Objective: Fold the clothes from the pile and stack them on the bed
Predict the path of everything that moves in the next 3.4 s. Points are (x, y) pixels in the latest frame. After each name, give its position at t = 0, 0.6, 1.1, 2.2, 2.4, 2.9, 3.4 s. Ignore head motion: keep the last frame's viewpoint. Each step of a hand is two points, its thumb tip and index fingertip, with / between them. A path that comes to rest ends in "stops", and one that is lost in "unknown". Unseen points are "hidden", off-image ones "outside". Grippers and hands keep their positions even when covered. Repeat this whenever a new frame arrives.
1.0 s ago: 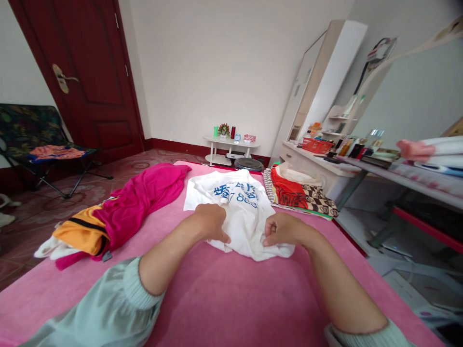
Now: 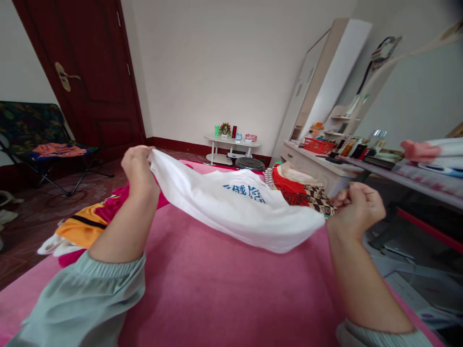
white T-shirt with blue lettering: (239, 205) (234, 223) (236, 218) (227, 228) stops
left hand: (152, 147)/(163, 155) (210, 178)/(210, 180) (220, 238)/(220, 228) (202, 183)/(191, 182) (199, 183)/(194, 182) (199, 175)/(199, 163) (179, 206)/(185, 199)
right hand: (351, 187)/(354, 186) (244, 250)/(238, 226) (241, 240)/(237, 243) (245, 222)/(244, 223) stops

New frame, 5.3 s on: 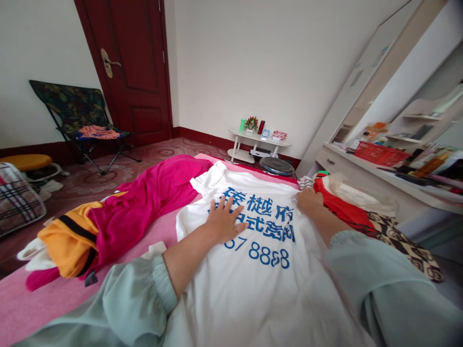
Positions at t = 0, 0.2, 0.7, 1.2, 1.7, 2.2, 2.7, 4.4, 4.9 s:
white T-shirt with blue lettering: (253, 255) (255, 257) (258, 264) (245, 264) (239, 253) (244, 258) (250, 256) (261, 274) (255, 270)
left hand: (250, 223)/(243, 206) (249, 223)/(243, 206) (248, 235)/(243, 215) (264, 247)/(265, 229) (260, 267)/(264, 251) (304, 288)/(312, 286) (332, 332)/(345, 331) (119, 293)/(137, 278) (141, 280)/(169, 270)
right hand: (300, 198)/(298, 196) (310, 206)/(304, 197) (354, 307)/(351, 299) (269, 293)/(258, 266) (314, 237)/(323, 230) (365, 190)/(346, 182) (355, 210)/(361, 217) outside outside

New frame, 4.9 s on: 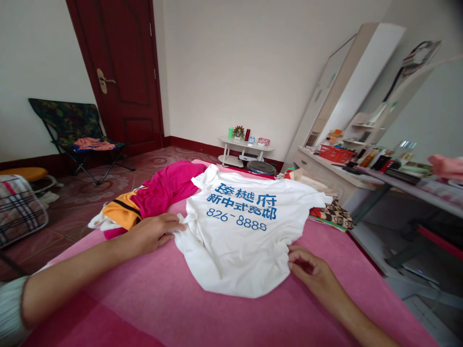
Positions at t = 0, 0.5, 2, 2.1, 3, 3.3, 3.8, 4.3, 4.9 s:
white T-shirt with blue lettering: (240, 227) (239, 229) (240, 245) (241, 244) (248, 235) (244, 234) (243, 239) (240, 247) (240, 251)
left hand: (171, 233)/(187, 229) (165, 236)/(172, 237) (218, 269)/(227, 268) (250, 283)/(262, 272) (247, 201)/(248, 196) (234, 195)/(231, 187) (231, 197)/(228, 188) (221, 210)/(222, 200) (221, 210)/(221, 200)
right hand: (290, 264)/(291, 269) (286, 281)/(293, 281) unknown

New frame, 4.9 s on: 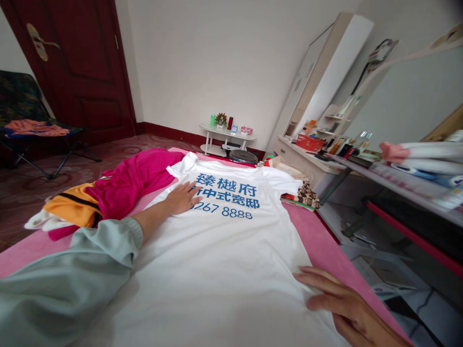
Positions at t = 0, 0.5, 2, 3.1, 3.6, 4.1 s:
white T-shirt with blue lettering: (218, 236) (220, 230) (220, 222) (215, 224) (222, 225) (237, 219)
left hand: (200, 198)/(201, 188) (201, 198)/(201, 188) (188, 157)/(186, 156) (124, 257)/(121, 253) (174, 238)/(175, 231) (239, 261)/(250, 264)
right hand: (331, 316)/(311, 311) (300, 248)/(295, 253) (214, 196)/(214, 189) (216, 180)/(221, 176) (228, 158)/(231, 157) (239, 180)/(241, 180)

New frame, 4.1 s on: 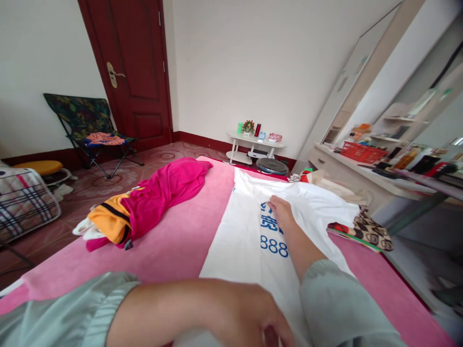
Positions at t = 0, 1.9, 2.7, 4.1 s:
white T-shirt with blue lettering: (269, 253) (263, 241) (264, 243) (270, 244)
left hand: (278, 334)/(295, 343) (251, 216)/(245, 203) stops
right hand: (270, 198)/(272, 197) (255, 174)/(251, 166) (248, 173)/(250, 171) (268, 186)/(272, 186)

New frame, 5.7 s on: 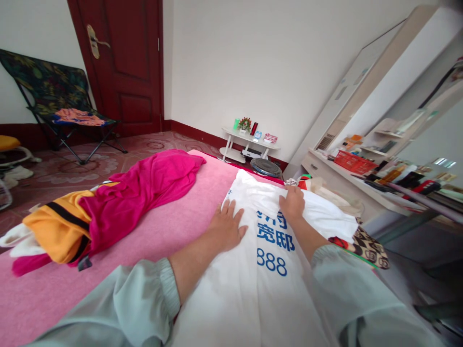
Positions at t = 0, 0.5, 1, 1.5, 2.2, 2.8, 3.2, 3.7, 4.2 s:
white T-shirt with blue lettering: (263, 255) (263, 256) (263, 254) (254, 251) (267, 270) (276, 309) (288, 330) (276, 285) (272, 268)
left hand: (247, 225)/(242, 210) (235, 214)/(231, 197) (242, 220)/(242, 223) (241, 216)/(242, 215) (250, 225)/(244, 210) (222, 294)/(230, 254) outside (264, 261)/(265, 239) (262, 249)/(262, 232)
right hand: (282, 195)/(283, 187) (257, 202)/(257, 199) (237, 186)/(238, 178) (233, 172)/(239, 170) (268, 221)/(264, 211) outside outside (302, 308)/(292, 301) (334, 223)/(342, 225)

